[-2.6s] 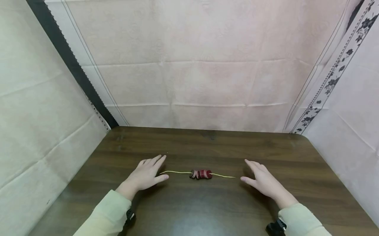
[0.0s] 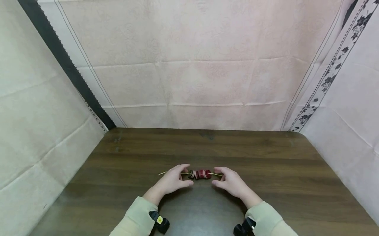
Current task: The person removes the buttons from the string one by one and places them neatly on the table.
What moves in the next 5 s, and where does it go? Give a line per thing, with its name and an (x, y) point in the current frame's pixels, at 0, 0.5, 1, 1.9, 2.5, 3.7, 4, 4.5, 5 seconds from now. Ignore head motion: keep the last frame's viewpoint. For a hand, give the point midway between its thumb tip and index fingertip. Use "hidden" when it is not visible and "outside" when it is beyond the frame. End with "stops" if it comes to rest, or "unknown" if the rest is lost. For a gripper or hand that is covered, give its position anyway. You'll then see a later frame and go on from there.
left hand: (190, 174) (191, 173) (194, 173) (194, 175) (195, 176) (198, 176) stops
right hand: (211, 175) (210, 175) (207, 175) (203, 174) (201, 175) (199, 176) stops

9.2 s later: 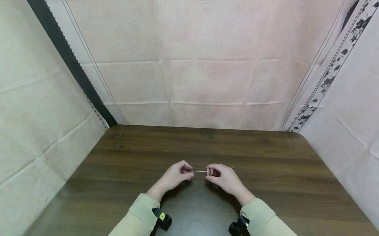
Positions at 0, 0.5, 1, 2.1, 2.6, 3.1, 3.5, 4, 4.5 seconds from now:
dark brown button: (191, 171) (187, 170) (184, 169) (175, 167) (170, 165) (164, 164) (156, 163) (151, 162) (146, 163)
left hand: (192, 172) (188, 171) (184, 170) (175, 168) (170, 166) (164, 164) (158, 162) (153, 161) (148, 161)

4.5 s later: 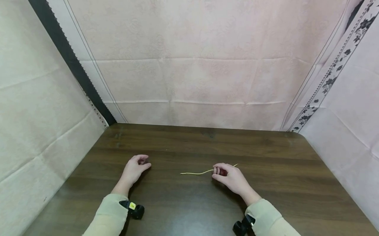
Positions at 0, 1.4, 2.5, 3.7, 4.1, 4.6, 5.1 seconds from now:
dark brown button: (146, 162) (136, 160) hidden hidden hidden (135, 161) (135, 161)
left hand: (148, 161) (137, 160) unknown

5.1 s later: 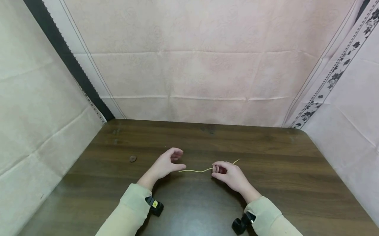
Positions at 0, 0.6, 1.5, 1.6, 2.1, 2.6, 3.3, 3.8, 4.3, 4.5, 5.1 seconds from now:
pale-rimmed button: hidden hidden hidden hidden (210, 169) (210, 169) (208, 169) (206, 169) (204, 168) (202, 167) (198, 165)
left hand: (183, 159) (192, 163) (201, 166) (203, 166) (207, 169) (209, 169) (207, 170) (206, 170) (204, 168) (203, 167) (198, 166)

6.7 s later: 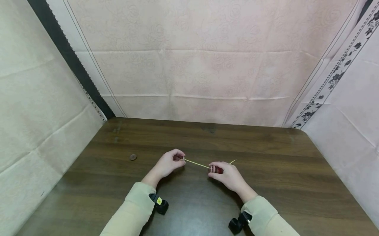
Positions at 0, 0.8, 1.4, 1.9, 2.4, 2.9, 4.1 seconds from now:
pale-rimmed button: (184, 159) (177, 157) (171, 156) (164, 156) (158, 156) (153, 157) (147, 158)
left hand: (184, 159) (177, 157) (171, 157) (164, 157) (158, 157) (152, 156) (146, 157)

